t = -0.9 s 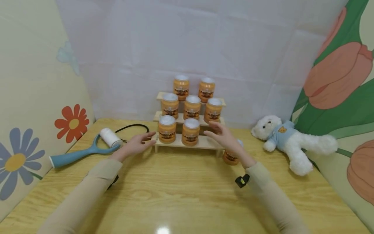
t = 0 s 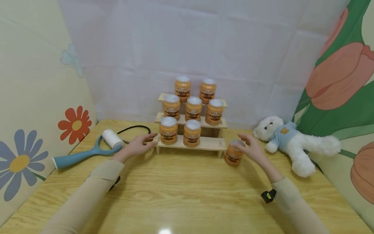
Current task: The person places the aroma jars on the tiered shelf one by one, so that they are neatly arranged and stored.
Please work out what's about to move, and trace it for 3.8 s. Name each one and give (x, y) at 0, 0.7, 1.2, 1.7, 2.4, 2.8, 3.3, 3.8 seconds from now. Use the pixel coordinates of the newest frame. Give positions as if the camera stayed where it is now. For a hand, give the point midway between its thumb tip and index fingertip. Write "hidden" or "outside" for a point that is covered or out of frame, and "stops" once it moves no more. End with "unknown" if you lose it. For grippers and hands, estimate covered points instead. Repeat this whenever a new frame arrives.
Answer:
orange aroma jar with white lid: (234, 153) (235, 155) (235, 155) (231, 159) (221, 144) (215, 141) (215, 137) (215, 135)
right hand: (222, 139) (224, 144) (222, 148) (219, 150) (211, 135) (205, 132) (205, 129) (205, 128)

